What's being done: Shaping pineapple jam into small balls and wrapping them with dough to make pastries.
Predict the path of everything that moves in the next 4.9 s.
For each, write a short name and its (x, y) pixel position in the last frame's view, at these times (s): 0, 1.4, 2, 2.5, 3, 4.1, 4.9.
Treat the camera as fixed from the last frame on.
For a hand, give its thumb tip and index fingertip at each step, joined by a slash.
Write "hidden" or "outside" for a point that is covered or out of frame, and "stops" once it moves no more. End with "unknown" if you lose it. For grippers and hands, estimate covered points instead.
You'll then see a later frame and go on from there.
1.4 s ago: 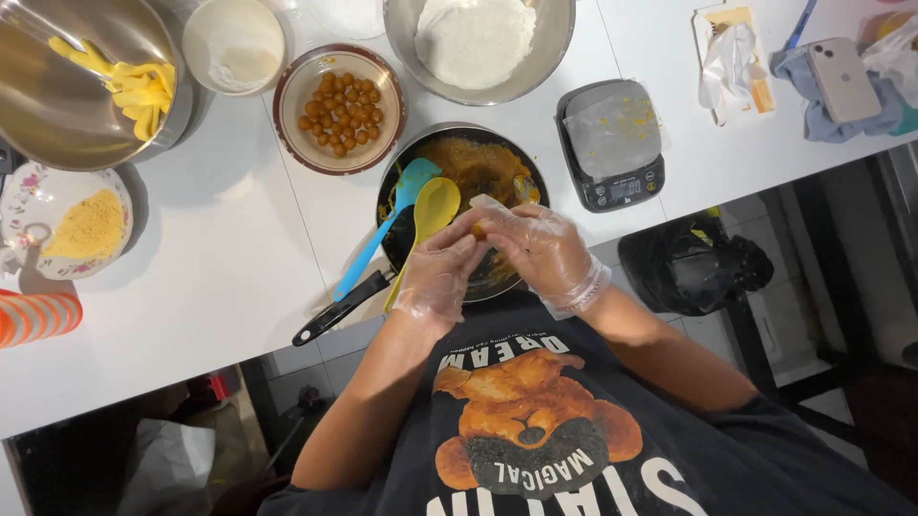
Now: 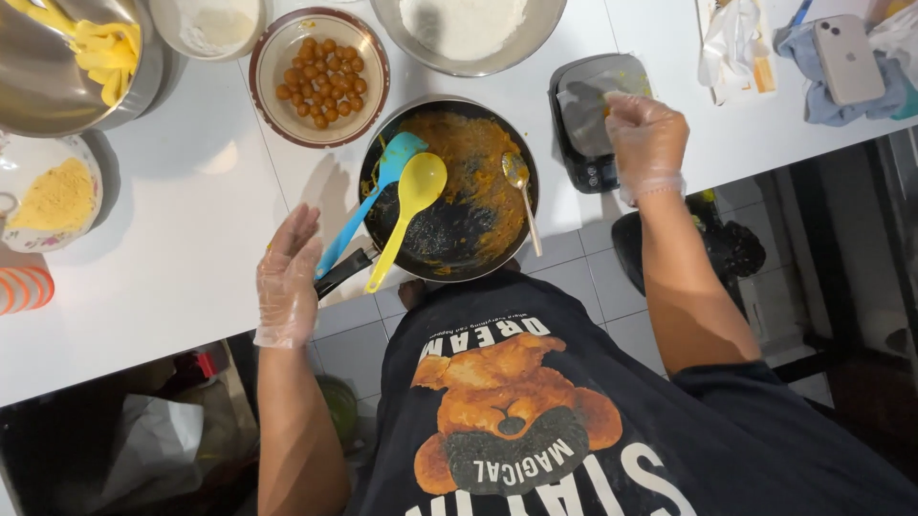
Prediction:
small ball of pineapple jam: (608, 106) (609, 104) (617, 112) (613, 112) (614, 106) hidden (630, 89)
left hand: (316, 243)/(306, 207) (341, 299)/(309, 291) (341, 309)/(314, 295) (331, 315)/(305, 289) (323, 316)/(294, 289) (472, 260)/(390, 187) (481, 263)/(415, 203)
right hand: (606, 122)/(602, 106) (449, 283)/(443, 273) (619, 117)/(614, 105) (623, 110)/(619, 105) (644, 94)/(640, 92) (603, 109)/(604, 89) (637, 87)/(625, 85)

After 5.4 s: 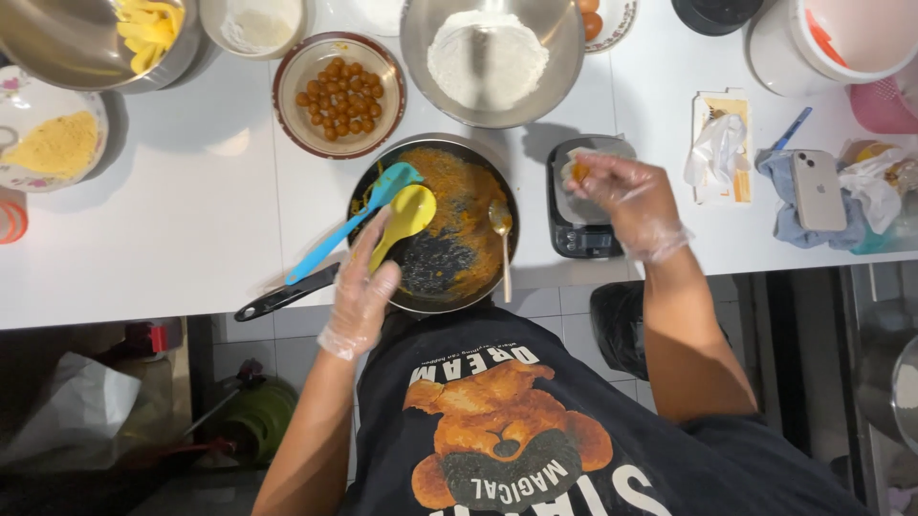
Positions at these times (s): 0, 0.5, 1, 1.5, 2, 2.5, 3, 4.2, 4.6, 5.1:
small ball of pineapple jam: (579, 171) hidden hidden hidden hidden (309, 263) (368, 123) hidden hidden hidden
left hand: (399, 270)/(391, 211) (347, 232)/(411, 191) (250, 209)/(369, 186) (284, 219)/(392, 198) (255, 209)/(359, 181) (222, 223)/(321, 153) outside/(69, 177) (280, 317)/(244, 305) (286, 313)/(245, 317) (279, 311)/(241, 309)
right hand: (576, 185)/(575, 155) (344, 280)/(339, 170) (288, 344)/(263, 232) (312, 317)/(292, 198) (317, 309)/(274, 201) (397, 218)/(356, 222) (397, 85)/(383, 106) (468, 280)/(485, 273) (473, 277)/(490, 275) (426, 259)/(437, 242)

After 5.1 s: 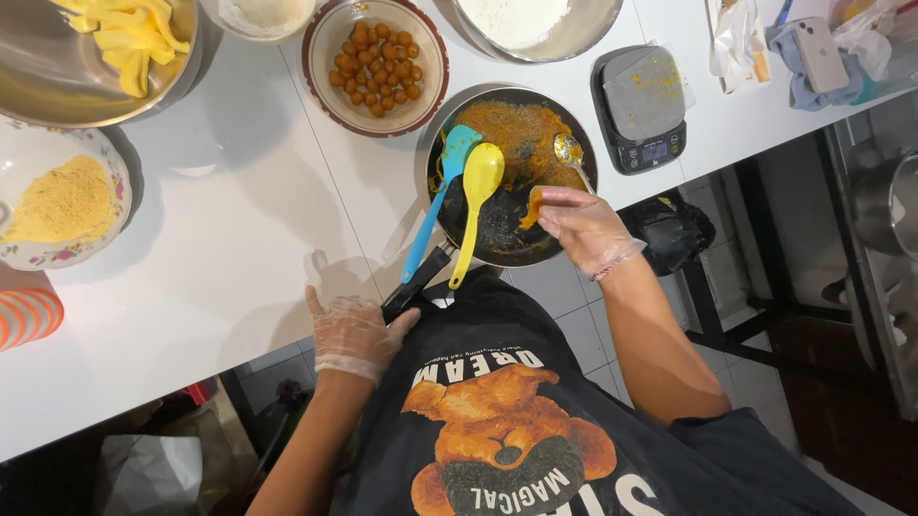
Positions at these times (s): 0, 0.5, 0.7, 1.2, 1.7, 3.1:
small ball of pineapple jam: (532, 209) (541, 198) (547, 195) (568, 177) (656, 97) (650, 92)
left hand: (417, 308)/(364, 321) (566, 224)/(530, 167) (571, 204)/(563, 170) (556, 177)/(549, 179) (516, 205)/(519, 196) (529, 223)/(516, 194)
right hand: (541, 213)/(542, 194) (555, 197)/(551, 179) (560, 188)/(556, 175) (575, 183)/(571, 170) (660, 99)/(664, 80) (645, 100)/(652, 81)

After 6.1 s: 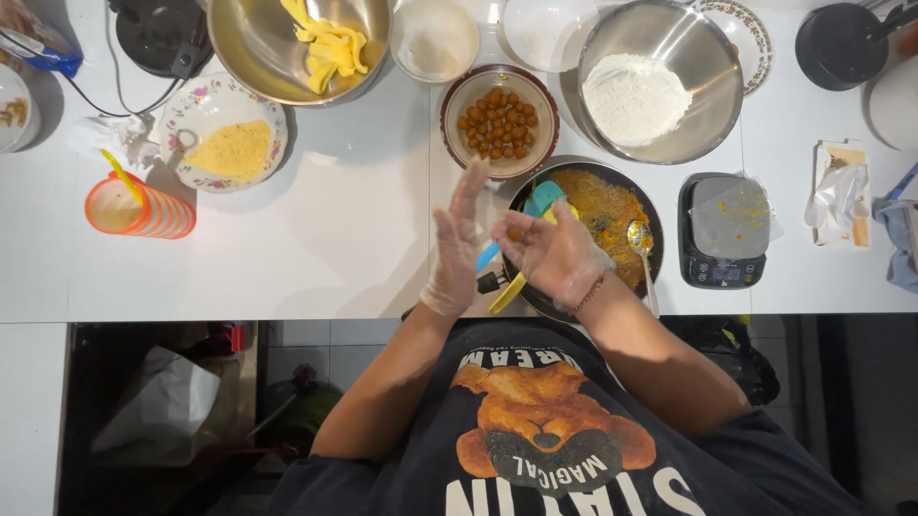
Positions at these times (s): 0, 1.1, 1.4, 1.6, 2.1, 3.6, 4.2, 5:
left hand: (428, 210)/(477, 161) (430, 316)/(410, 299) (428, 313)/(407, 301) (429, 312)/(407, 302) (427, 312)/(401, 308) (428, 307)/(403, 297) (420, 306)/(386, 289) (422, 316)/(390, 297)
right hand: (565, 201)/(507, 211) (547, 278)/(558, 258) (560, 288)/(558, 285) (621, 294)/(618, 300) (594, 297)/(595, 300) (811, 223)/(810, 213) (792, 233)/(807, 212) (777, 211)/(767, 201)

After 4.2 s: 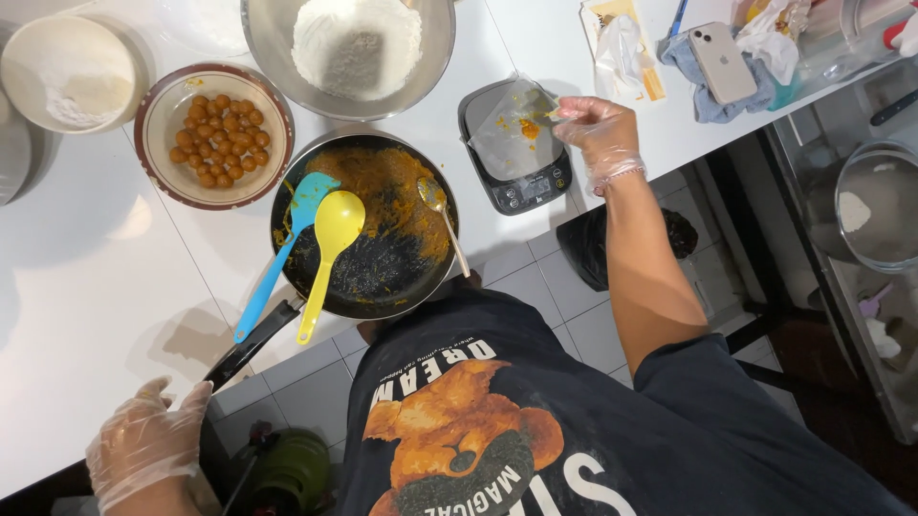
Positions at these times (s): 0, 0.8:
small lump of pineapple jam: (528, 129) (536, 106)
right hand: (555, 132)/(559, 103) (541, 110)/(531, 103)

